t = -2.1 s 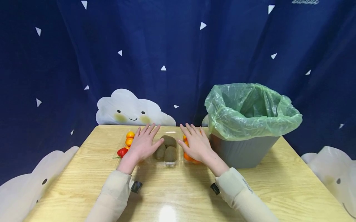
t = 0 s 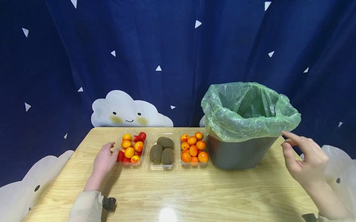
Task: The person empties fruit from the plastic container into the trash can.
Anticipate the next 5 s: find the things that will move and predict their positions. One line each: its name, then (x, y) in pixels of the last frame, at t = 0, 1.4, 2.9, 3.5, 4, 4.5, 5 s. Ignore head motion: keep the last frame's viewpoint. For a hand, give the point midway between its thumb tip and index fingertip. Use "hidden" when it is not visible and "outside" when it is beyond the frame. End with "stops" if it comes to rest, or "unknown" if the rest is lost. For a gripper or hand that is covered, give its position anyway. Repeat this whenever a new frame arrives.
clear plastic container: (131, 150) (131, 150) (128, 151) (125, 144) (130, 137) (138, 128) (147, 117)
pile of red and yellow fruit: (132, 149) (132, 149) (128, 150) (126, 143) (131, 136) (138, 129) (148, 118)
left hand: (118, 145) (119, 151) (118, 155) (115, 147) (120, 138) (127, 130) (136, 120)
right hand: (285, 137) (285, 110) (285, 110) (284, 111) stops

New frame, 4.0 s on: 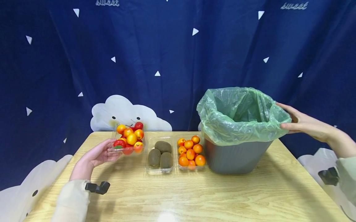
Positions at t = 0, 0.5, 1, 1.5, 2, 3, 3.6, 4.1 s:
clear plastic container: (128, 140) (136, 131) (145, 120) (156, 111) (168, 105) (185, 93) (197, 87) (208, 85)
pile of red and yellow fruit: (129, 138) (136, 130) (145, 120) (155, 111) (167, 105) (185, 92) (197, 87) (208, 85)
left hand: (119, 142) (126, 134) (135, 123) (144, 113) (156, 107) (173, 94) (186, 86) (199, 82)

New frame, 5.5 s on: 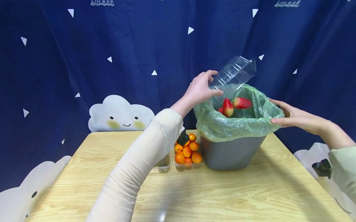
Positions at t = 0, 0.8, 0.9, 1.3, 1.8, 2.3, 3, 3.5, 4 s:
clear plastic container: (233, 76) (222, 74) (218, 72) (201, 72) (172, 78) (158, 91) (134, 111) (120, 126) (117, 146)
left hand: (221, 83) (208, 80) (204, 80) (186, 81) (160, 87) (144, 98) (122, 117) (111, 131) (107, 148)

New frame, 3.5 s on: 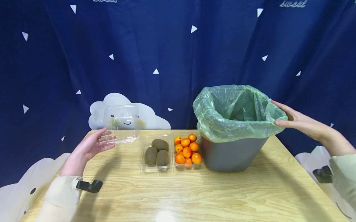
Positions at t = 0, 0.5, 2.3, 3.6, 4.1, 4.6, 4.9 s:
clear plastic container: (121, 125) (118, 145) (114, 157) stops
left hand: (112, 130) (107, 146) (107, 144) (143, 150) (147, 155) stops

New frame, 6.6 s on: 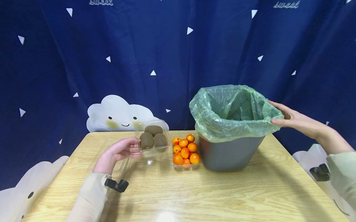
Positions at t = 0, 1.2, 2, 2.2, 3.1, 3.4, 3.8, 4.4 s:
clear plastic container: (152, 138) (168, 109) (183, 90) (189, 91) (203, 83) (210, 79) (218, 80) (220, 77)
three brown kiwis: (154, 138) (169, 109) (184, 90) (190, 92) (204, 84) (210, 81) (216, 83) hidden
left hand: (141, 142) (155, 110) (172, 89) (177, 87) (195, 76) (203, 77) (210, 77) (210, 78)

